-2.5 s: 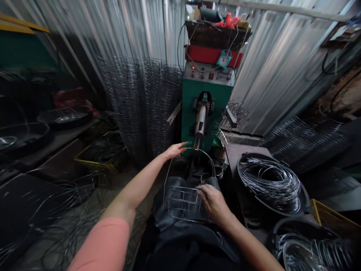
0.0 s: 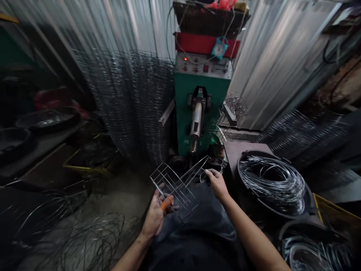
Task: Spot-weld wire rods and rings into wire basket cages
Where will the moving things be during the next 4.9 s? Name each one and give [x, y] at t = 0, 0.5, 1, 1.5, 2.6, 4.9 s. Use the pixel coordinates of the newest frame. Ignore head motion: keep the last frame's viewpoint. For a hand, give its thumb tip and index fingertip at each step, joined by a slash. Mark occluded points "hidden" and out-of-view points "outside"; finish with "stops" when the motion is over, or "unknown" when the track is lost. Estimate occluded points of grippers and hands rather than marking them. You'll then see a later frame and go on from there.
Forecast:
wire basket with long arched handle: [176, 189] [175, 183] [176, 179] [178, 177] [173, 175] [178, 188]
left hand: [172, 196]/[164, 183] [169, 186]/[164, 178] [170, 180]/[166, 176] [172, 175]/[167, 172] [174, 176]/[166, 171] [172, 192]/[167, 187]
right hand: [205, 169]/[205, 174] [196, 160]/[195, 165] [196, 156]/[195, 160] [195, 151]/[195, 155] [194, 175]/[191, 175] outside

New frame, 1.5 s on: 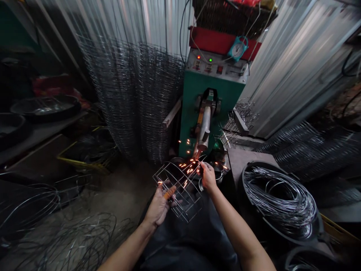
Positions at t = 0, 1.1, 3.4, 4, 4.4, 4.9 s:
wire basket with long arched handle: [179, 189] [175, 186] [179, 202] [170, 199] [173, 194] [175, 190]
left hand: [174, 187]/[168, 181] [176, 189]/[167, 181] [172, 208]/[166, 200] [161, 208]/[157, 200] [164, 197]/[161, 192] [166, 189]/[163, 187]
right hand: [201, 161]/[199, 164] [198, 188]/[194, 188] outside [202, 175]/[201, 180] [201, 171]/[200, 176] [200, 165]/[199, 169]

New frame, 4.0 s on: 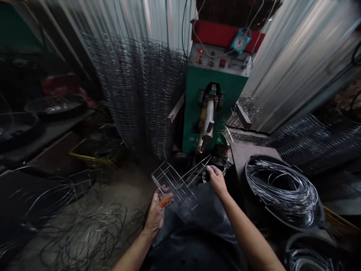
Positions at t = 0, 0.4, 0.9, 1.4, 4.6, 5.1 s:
wire basket with long arched handle: [177, 187] [180, 183] [181, 180] [182, 175] hidden hidden
left hand: [170, 195]/[165, 189] [171, 186]/[169, 181] [173, 179]/[170, 177] [177, 174]/[171, 173] [157, 178]/[158, 173] unknown
right hand: [206, 165]/[206, 171] [206, 162]/[204, 168] [204, 157]/[203, 161] [204, 157]/[203, 160] [239, 200]/[236, 194] outside

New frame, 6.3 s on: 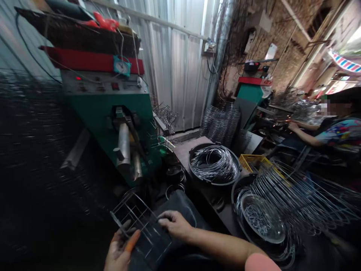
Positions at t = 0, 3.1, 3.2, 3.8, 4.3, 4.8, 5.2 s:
curved wire grid basket: [141, 226] [137, 222] [137, 230] [119, 248] [121, 244] [121, 246] [120, 248]
U-shaped wire hoop: hidden [225, 137] [200, 143] [148, 207] [138, 223] [132, 233] [130, 233]
left hand: [140, 232]/[131, 221] [131, 228]/[126, 222] [128, 226]/[126, 220] [71, 248]/[110, 230] [113, 233]/[118, 229] [117, 242]/[123, 233] [110, 241]/[121, 232]
right hand: [159, 220]/[157, 220] [233, 142]/[229, 141] [218, 149]/[214, 148] [166, 195]/[165, 193] [154, 208]/[153, 210] [138, 227]/[135, 234] [140, 222]/[139, 226]

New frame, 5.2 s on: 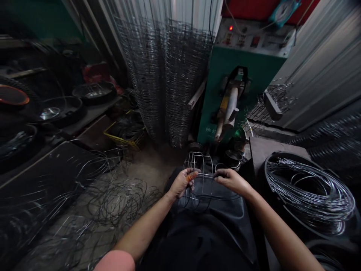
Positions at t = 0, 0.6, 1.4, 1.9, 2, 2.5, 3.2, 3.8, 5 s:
curved wire grid basket: [199, 181] [195, 182] [205, 160] [208, 156] [209, 156] [210, 155] [210, 155] [211, 151] [208, 150]
U-shaped wire hoop: [207, 178] [215, 174] [221, 157] [223, 153] [223, 153] [224, 151] [231, 148] [228, 147] [228, 148]
left hand: [198, 172]/[200, 172] [199, 179]/[196, 181] [206, 149]/[202, 150] [209, 146]/[205, 147] [210, 145]/[206, 146] [211, 144]/[206, 144] [212, 144]/[208, 145] [211, 141]/[208, 141] [209, 142]/[205, 141]
right hand: [217, 179]/[214, 180] [232, 164]/[228, 163] [232, 150]/[228, 150] [233, 146]/[229, 147] [233, 146]/[230, 147] [233, 145]/[230, 146] [221, 157]/[218, 155] [236, 148]/[234, 149] [235, 151]/[232, 151]

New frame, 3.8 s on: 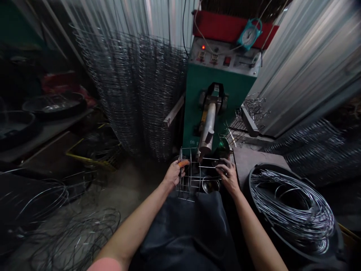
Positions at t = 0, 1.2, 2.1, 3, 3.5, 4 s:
curved wire grid basket: [190, 174] [186, 174] [190, 238] [188, 194] [186, 190] [187, 182]
U-shaped wire hoop: [209, 167] [208, 169] [251, 227] [216, 188] [208, 183] [204, 175]
left hand: [189, 163]/[187, 162] [186, 165]/[182, 163] [173, 198]/[186, 204] [193, 200]/[185, 184] [187, 187]/[183, 176] [190, 176]/[185, 170]
right hand: [217, 168]/[215, 168] [215, 172]/[213, 171] outside/[206, 264] [202, 200]/[198, 206] [216, 177]/[216, 171] [208, 170]/[206, 170]

